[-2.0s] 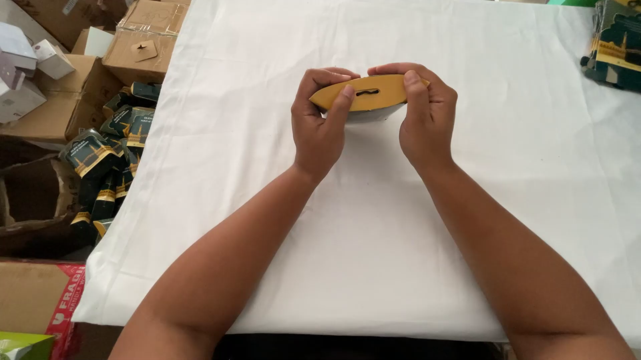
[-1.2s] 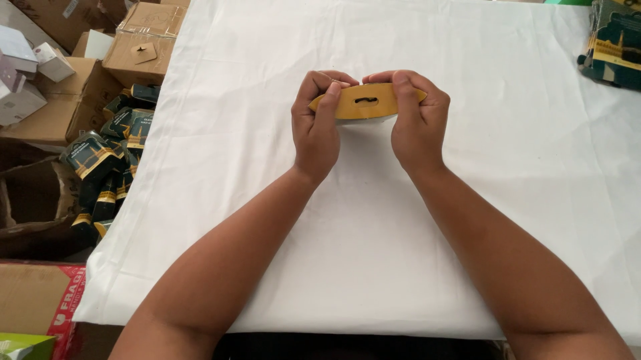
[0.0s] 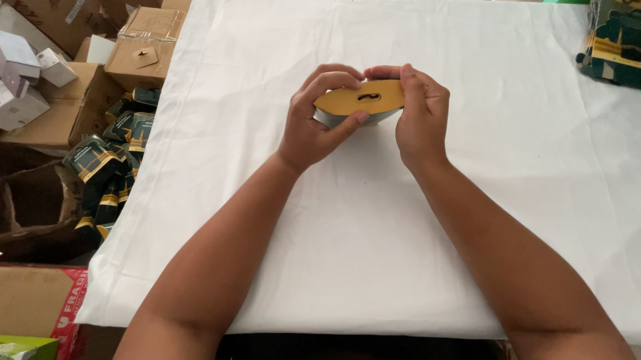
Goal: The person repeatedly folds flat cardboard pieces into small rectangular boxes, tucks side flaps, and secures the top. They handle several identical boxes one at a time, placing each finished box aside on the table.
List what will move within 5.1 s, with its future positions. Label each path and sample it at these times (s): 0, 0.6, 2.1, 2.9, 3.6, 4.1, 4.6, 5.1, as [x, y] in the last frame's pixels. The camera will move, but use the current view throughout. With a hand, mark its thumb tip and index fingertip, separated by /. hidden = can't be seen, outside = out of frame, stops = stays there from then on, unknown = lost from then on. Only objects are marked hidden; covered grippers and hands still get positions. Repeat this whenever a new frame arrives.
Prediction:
green and gold cardboard gift box: [363, 102] [345, 103] [357, 76] [358, 88] [144, 45] [114, 105] [86, 159] [86, 159]
left hand: [366, 111]/[358, 86] [365, 108]/[355, 85] [366, 103]/[341, 53] [347, 80]/[333, 69] [105, 35]/[102, 30] [2, 97]/outside [349, 68]/[354, 60] [368, 125]/[375, 111]
right hand: [409, 65]/[370, 78] [363, 80]/[367, 84] [364, 94]/[374, 70] [379, 79]/[366, 92] [398, 83]/[377, 102] [386, 88]/[370, 112] [382, 88]/[371, 120] [388, 90]/[400, 92]

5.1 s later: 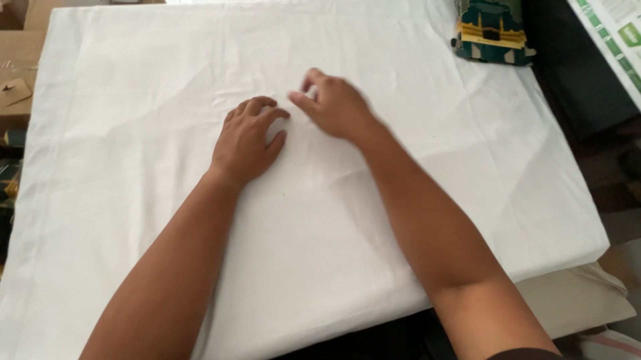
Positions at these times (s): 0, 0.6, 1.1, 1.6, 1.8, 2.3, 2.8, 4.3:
green and gold cardboard gift box: hidden [491, 17] [499, 3] [274, 46] [252, 70] [240, 49] [264, 71] [269, 95]
left hand: [282, 135]/[286, 119] [283, 133]/[288, 119] [283, 133]/[288, 118] [232, 96]/[200, 57] [236, 95]/[232, 81] [210, 80]/[182, 61] [170, 87]/[120, 64] [246, 99]/[239, 105]
right hand: [291, 98]/[305, 97] [460, 43]/[484, 32] [514, 44]/[518, 32] [332, 62]/[328, 54] [299, 90]/[298, 87] [300, 81]/[304, 70] [305, 76]/[326, 50] [283, 86]/[291, 73]

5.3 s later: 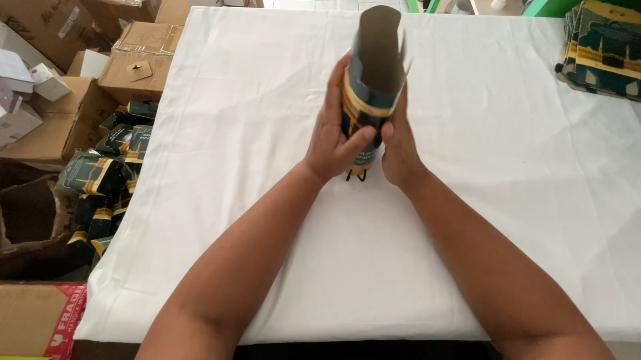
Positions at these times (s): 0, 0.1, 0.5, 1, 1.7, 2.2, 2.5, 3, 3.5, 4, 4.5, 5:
green and gold cardboard gift box: [371, 95] [372, 99] [366, 94] [368, 95] [375, 103] [375, 102] [368, 99] [365, 82] [371, 85] stops
left hand: [374, 125]/[346, 57] [383, 146]/[355, 61] [382, 128]/[338, 62] [380, 123]/[329, 62] [340, 99]/[353, 92] [334, 91]/[350, 82] [321, 78]/[330, 64] [347, 119]/[361, 95] [355, 110]/[363, 93] [358, 112]/[361, 100] [354, 111]/[361, 104] [352, 110]/[357, 103]
right hand: [389, 124]/[389, 63] [397, 138]/[384, 64] [411, 129]/[391, 70] [387, 109]/[392, 77] [394, 97]/[374, 87] [415, 89]/[401, 84] [417, 100]/[412, 65] [359, 124]/[392, 98] [381, 116]/[391, 90] [384, 110]/[390, 70] [381, 112]/[390, 90] [377, 115]/[386, 101]

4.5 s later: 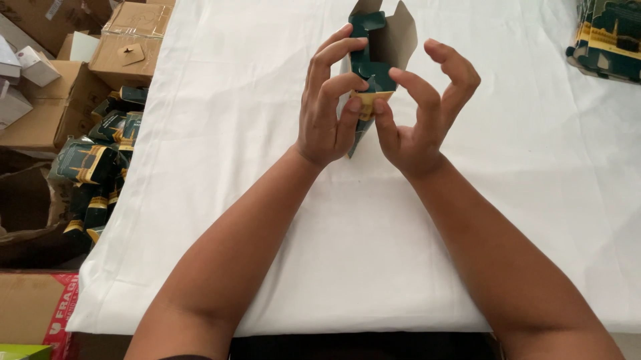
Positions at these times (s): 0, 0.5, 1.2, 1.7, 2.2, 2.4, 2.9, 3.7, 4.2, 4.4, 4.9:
green and gold cardboard gift box: [376, 72] [375, 72] [380, 68] [380, 69] [376, 72] [375, 72] [370, 70] [393, 65] [388, 68] stops
left hand: [355, 96]/[362, 87] [353, 94]/[358, 87] [360, 82]/[356, 57] [379, 118]/[384, 76] [367, 98]/[365, 79] [365, 98]/[363, 87] [361, 94]/[355, 89] [358, 87]/[354, 75] [363, 87]/[359, 75] stops
right hand: [384, 96]/[395, 73] [379, 99]/[390, 85] [422, 61]/[413, 37] [398, 97]/[392, 88] [395, 91]/[390, 88] [396, 95]/[383, 83] [390, 94]/[396, 93] [377, 74]/[389, 56] [387, 68]/[385, 75] [390, 70]/[386, 75] [392, 71]/[391, 78]

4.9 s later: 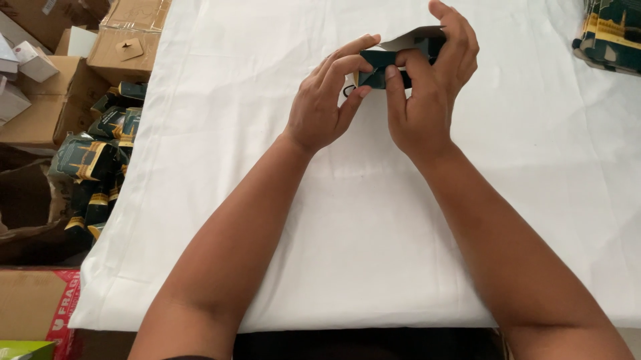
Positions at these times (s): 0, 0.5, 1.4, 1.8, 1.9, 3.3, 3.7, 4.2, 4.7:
green and gold cardboard gift box: [391, 62] [390, 63] [374, 63] [372, 58] [369, 61] [372, 69] [380, 82] [391, 82] [384, 79]
left hand: [368, 82]/[367, 69] [364, 79]/[367, 61] [348, 63]/[360, 37] [342, 60]/[361, 31] [341, 62]/[367, 43] [382, 78]/[374, 79] [352, 90]/[348, 73] [353, 92]/[354, 75] [349, 71]/[339, 50]
right hand: [396, 64]/[395, 71] [396, 63]/[395, 78] [382, 81]/[390, 50] [393, 61]/[396, 41] [389, 63]/[392, 45] [389, 86]/[407, 69] [405, 105]/[414, 72] [431, 97]/[427, 74] [393, 110]/[420, 62]

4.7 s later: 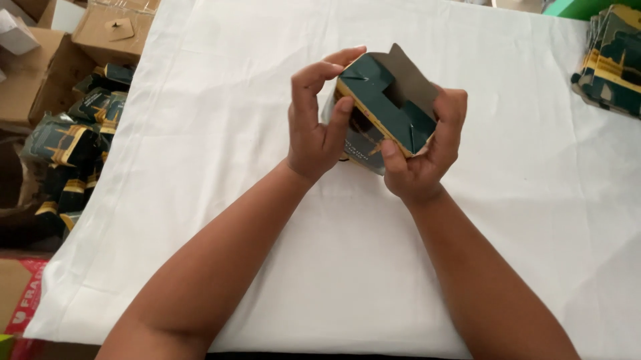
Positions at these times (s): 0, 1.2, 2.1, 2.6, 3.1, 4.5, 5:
green and gold cardboard gift box: [383, 108] [391, 131] [374, 141] [377, 143] [376, 150] [379, 125] [375, 127]
left hand: [347, 96]/[338, 72] [397, 175]/[387, 122] [374, 181]/[382, 158] [372, 183]/[365, 157] [379, 192]/[371, 172] [351, 152]/[352, 120] [362, 151]/[352, 126]
right hand: [390, 140]/[422, 93] [412, 136]/[435, 35] [393, 154]/[400, 123] [403, 144]/[419, 128] [415, 144]/[411, 146] [409, 143]/[418, 136] [409, 150]/[409, 143]

